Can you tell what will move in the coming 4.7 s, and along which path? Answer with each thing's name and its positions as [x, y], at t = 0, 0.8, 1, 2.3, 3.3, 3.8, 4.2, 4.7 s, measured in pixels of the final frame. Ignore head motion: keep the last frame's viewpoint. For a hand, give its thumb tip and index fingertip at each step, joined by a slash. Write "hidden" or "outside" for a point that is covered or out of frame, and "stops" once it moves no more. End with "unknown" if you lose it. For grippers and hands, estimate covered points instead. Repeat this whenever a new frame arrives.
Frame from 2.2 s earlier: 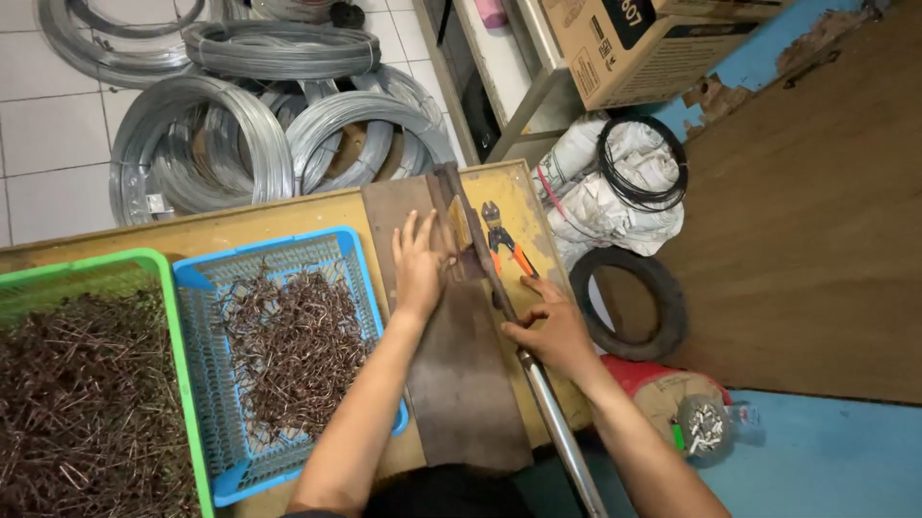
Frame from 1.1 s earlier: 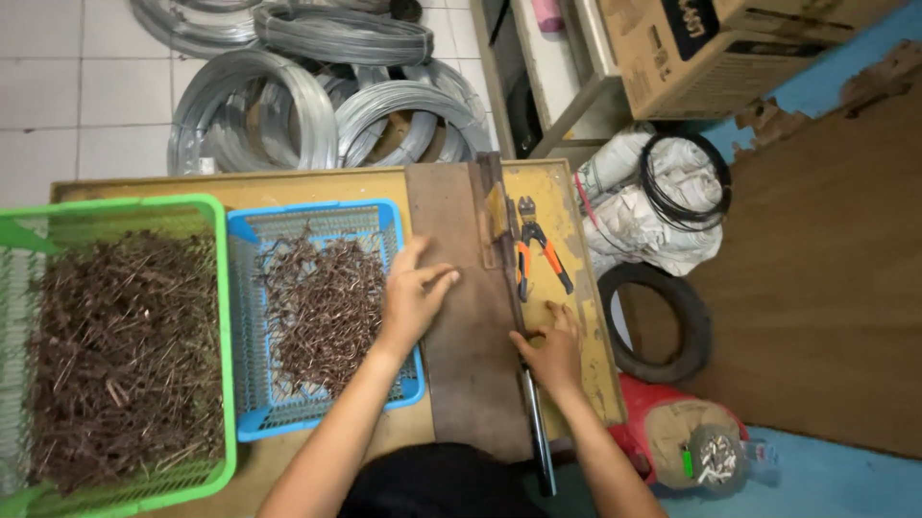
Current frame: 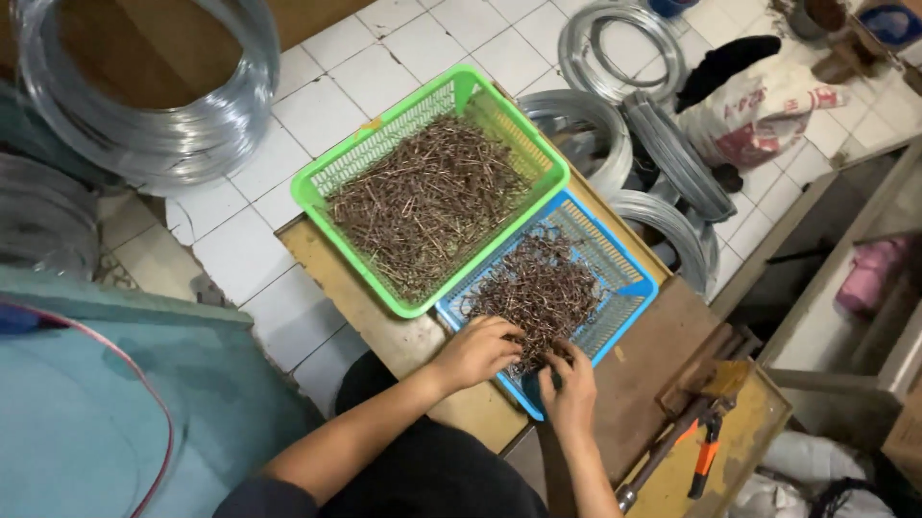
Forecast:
metal press lever with chrome handle: [638, 482] [638, 482] [638, 482] [638, 482] [649, 484] [716, 500] [703, 495] [694, 488]
short copper wire piece: hidden hidden hidden [621, 371] [682, 364] [679, 365] [682, 365] [702, 378]
left hand: [515, 359]/[522, 350] [379, 240]/[371, 234] [384, 242]/[383, 241] [619, 371]/[634, 368] [670, 358]/[672, 357] [669, 353]/[668, 353] [671, 355]/[671, 353] [699, 370]/[697, 371]
right hand: [548, 365]/[545, 352] [421, 274]/[432, 249] [418, 262]/[427, 247] [629, 373]/[618, 373] [619, 466]/[615, 480] [695, 494]/[672, 493] [678, 493]/[659, 489] [669, 486]/[646, 483]

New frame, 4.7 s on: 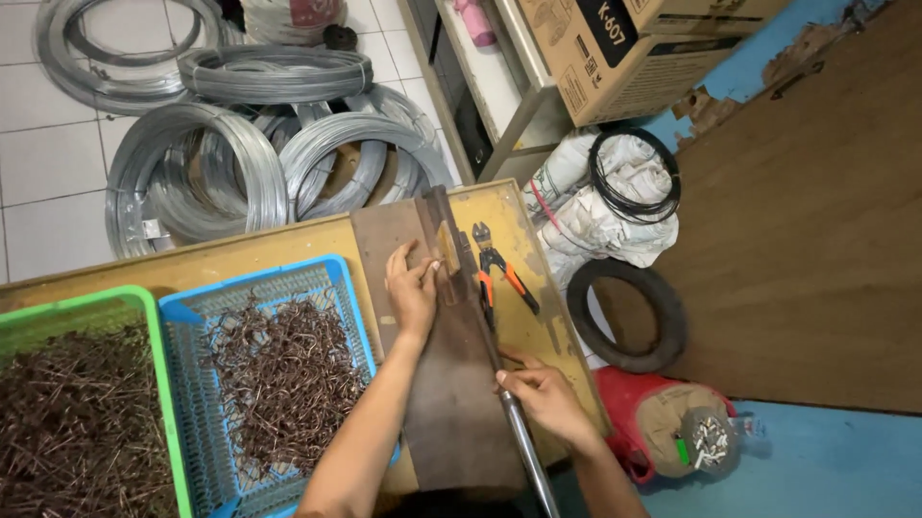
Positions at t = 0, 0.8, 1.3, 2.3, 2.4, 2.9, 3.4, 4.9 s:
right hand: [499, 376]/[491, 388] [500, 351]/[466, 396] [495, 343]/[495, 401] [491, 351]/[496, 401] [490, 350]/[497, 399] [490, 354]/[499, 403] [491, 351]/[495, 398] [503, 364]/[521, 368]

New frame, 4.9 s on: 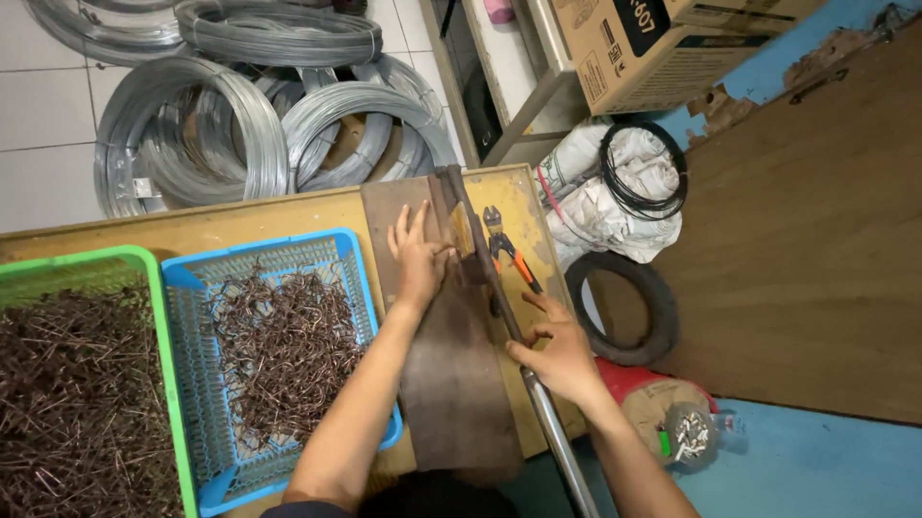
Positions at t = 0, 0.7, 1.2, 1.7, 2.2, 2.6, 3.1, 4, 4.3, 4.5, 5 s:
metal press lever with chrome handle: [520, 350] [515, 353] [504, 363] [494, 356] [498, 364] stops
short copper wire piece: [457, 252] [461, 262] [433, 285] [430, 305] hidden hidden hidden hidden hidden hidden hidden
short copper wire piece: hidden hidden hidden hidden hidden hidden hidden hidden [109, 464] [151, 470] [323, 408]
left hand: [456, 253]/[455, 248] [457, 270]/[458, 265] [430, 289]/[425, 283] [427, 307]/[422, 299] [312, 386]/[307, 380] [271, 388]/[253, 374] [199, 497]/[199, 477] outside outside/[81, 506] [156, 492]/[151, 463] [332, 409]/[332, 385]
right hand: [510, 349]/[528, 353] [503, 355]/[518, 360] [491, 361]/[508, 365] [479, 339]/[495, 333] [355, 378]/[347, 354] [354, 384]/[342, 363] [267, 396]/[255, 387] [182, 463]/[174, 453] [121, 465]/[99, 457] [163, 466]/[143, 470] [338, 426]/[322, 427]

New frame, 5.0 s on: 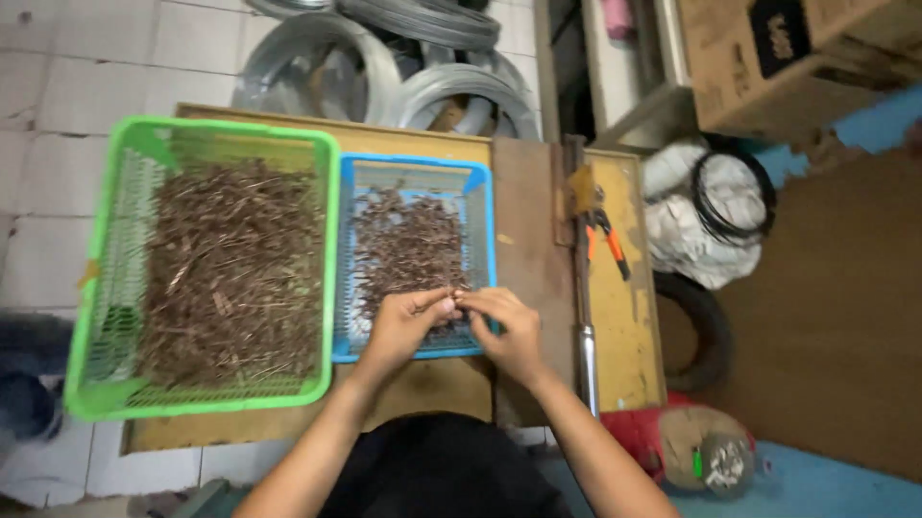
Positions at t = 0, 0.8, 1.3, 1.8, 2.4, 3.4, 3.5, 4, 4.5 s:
metal press lever with chrome handle: [585, 314] [585, 314] [590, 322] [635, 310] [631, 312] [603, 313] [603, 308] [604, 304] [597, 309]
short copper wire piece: [452, 296] [569, 272] [561, 210] [553, 208] [568, 207] [570, 201] stops
left hand: [455, 302]/[453, 286] [559, 271]/[564, 268] [541, 214]/[542, 211] [537, 210]/[539, 207] [562, 206]/[562, 202] [566, 205]/[568, 200] [568, 205]/[568, 200] [570, 205]/[571, 198] [576, 201]/[574, 198]
right hand: [468, 309]/[459, 303] [582, 262]/[572, 278] [576, 319]/[585, 326] [622, 303]/[631, 309] [620, 308]/[626, 314] [615, 292]/[560, 337] [609, 291]/[579, 342] [606, 287]/[590, 337] [594, 298]/[579, 345]

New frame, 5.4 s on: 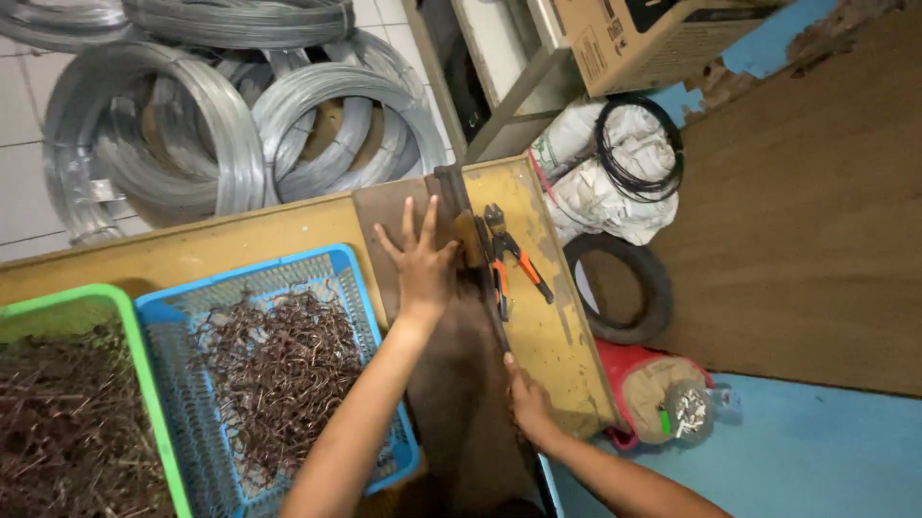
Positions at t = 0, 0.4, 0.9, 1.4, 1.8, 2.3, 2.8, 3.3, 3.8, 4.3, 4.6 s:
metal press lever with chrome handle: [509, 363] [510, 367] [510, 368] [508, 373] [518, 384] [559, 370] [551, 377] [514, 377] stops
short copper wire piece: [458, 245] [458, 247] [460, 250] [459, 253] [460, 253] [460, 256] [462, 282] [451, 324] [423, 384] hidden hidden
left hand: [463, 248]/[463, 245] [460, 251]/[464, 251] [462, 248]/[466, 249] [462, 254]/[460, 249] [459, 256]/[456, 254] [455, 258]/[457, 250] [459, 290]/[456, 285] [444, 333]/[439, 323] [420, 390]/[418, 381] [314, 430]/[313, 417] [245, 481]/[245, 473]
right hand: [513, 358]/[510, 404] [512, 356]/[512, 408] [510, 357]/[519, 404] [504, 363]/[503, 391] [501, 377]/[518, 373] [537, 353]/[557, 358] [532, 364]/[549, 365] [502, 367]/[517, 367] [426, 383]/[436, 352] [326, 388]/[335, 357] [276, 407]/[272, 390]

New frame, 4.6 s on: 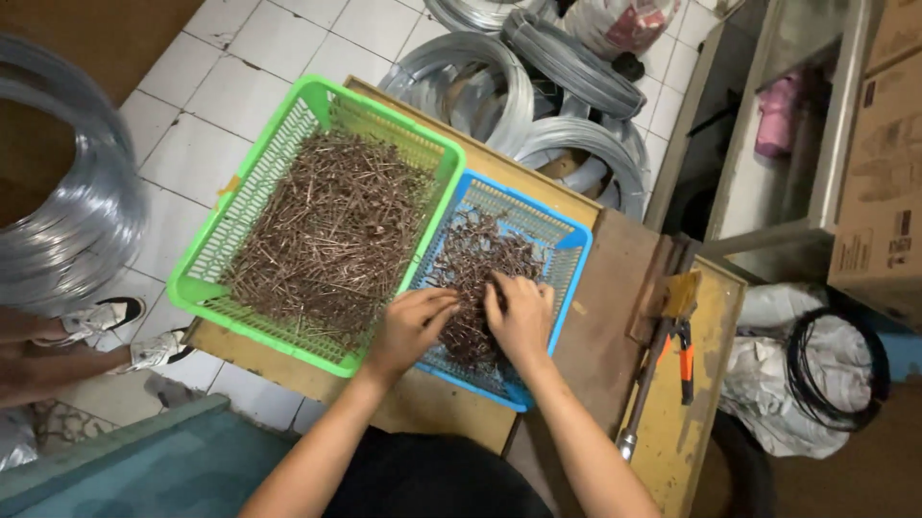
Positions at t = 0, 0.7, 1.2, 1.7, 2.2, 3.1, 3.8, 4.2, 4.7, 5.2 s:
metal press lever with chrome handle: [634, 419] [634, 419] [634, 419] [634, 419] [634, 419] [634, 419] [648, 430] [697, 444] [719, 440] [698, 442]
short copper wire piece: hidden hidden hidden [389, 231] [410, 246] [590, 316] [640, 302] [632, 299] [645, 302] [662, 304]
left hand: [458, 307]/[461, 302] [387, 295]/[385, 289] [389, 297]/[383, 277] [377, 287]/[365, 267] [388, 289]/[366, 259] [578, 316]/[584, 313] [621, 297]/[623, 299] [614, 295]/[616, 293] [632, 297]/[633, 295] [654, 303]/[657, 297]
right hand: [486, 287]/[491, 275] [403, 268]/[417, 266] [402, 264]/[410, 244] [401, 226]/[396, 220] [428, 233]/[426, 230] [607, 318]/[598, 314] [627, 421]/[628, 427] [670, 429]/[665, 435] [693, 429]/[687, 431] [674, 427]/[668, 436]

